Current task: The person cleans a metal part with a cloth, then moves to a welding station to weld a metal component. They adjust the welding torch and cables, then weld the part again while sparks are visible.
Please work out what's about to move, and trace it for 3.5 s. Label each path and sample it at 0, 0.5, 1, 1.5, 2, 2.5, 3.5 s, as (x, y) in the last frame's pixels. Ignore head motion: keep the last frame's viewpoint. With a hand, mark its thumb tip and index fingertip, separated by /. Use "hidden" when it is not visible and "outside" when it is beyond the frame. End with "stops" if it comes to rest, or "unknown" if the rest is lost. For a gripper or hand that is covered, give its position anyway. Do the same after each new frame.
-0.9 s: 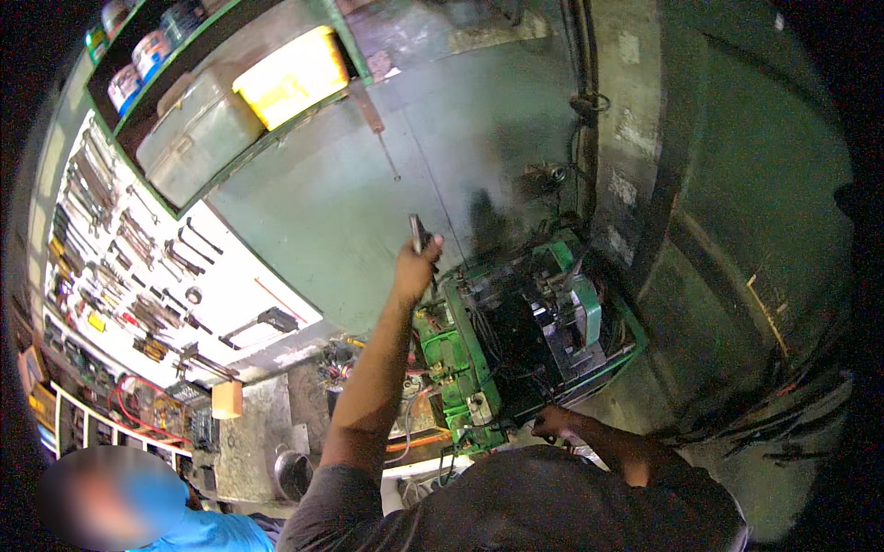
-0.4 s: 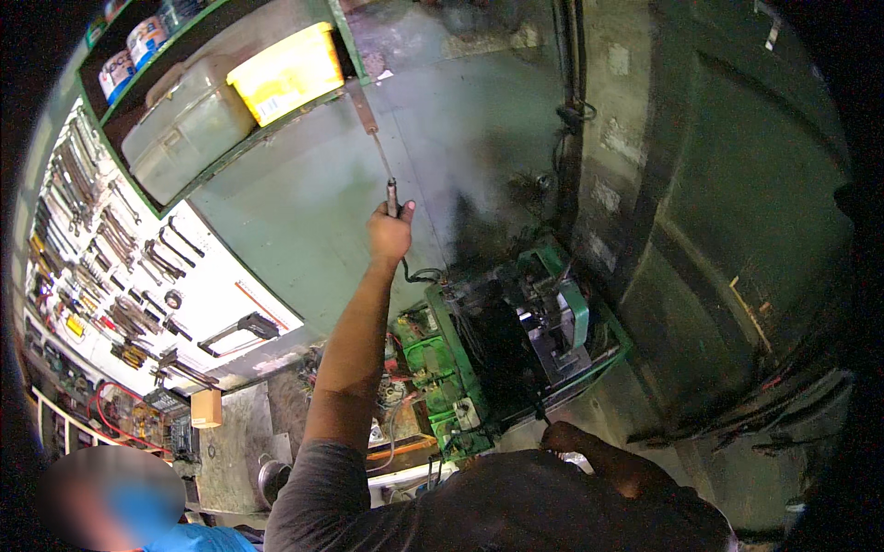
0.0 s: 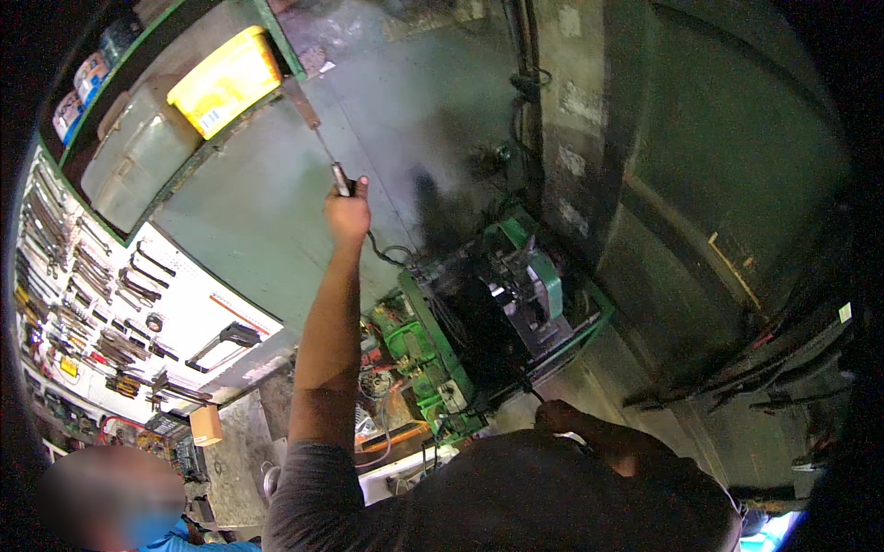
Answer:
black electrode holder with cable: (543, 406) (556, 419) hidden hidden hidden hidden hidden
left hand: (364, 178)/(353, 192) (419, 347)/(392, 328) (435, 408)/(419, 395) (560, 266)/(550, 251) (561, 233)/(551, 209) (521, 257)/(531, 227) (422, 332)/(417, 334)
right hand: (538, 429)/(538, 421) (550, 413)/(557, 405) (558, 226)/(568, 228) (477, 244)/(476, 237) (480, 240)/(478, 237) (562, 289)/(556, 296) (547, 258)/(532, 267)

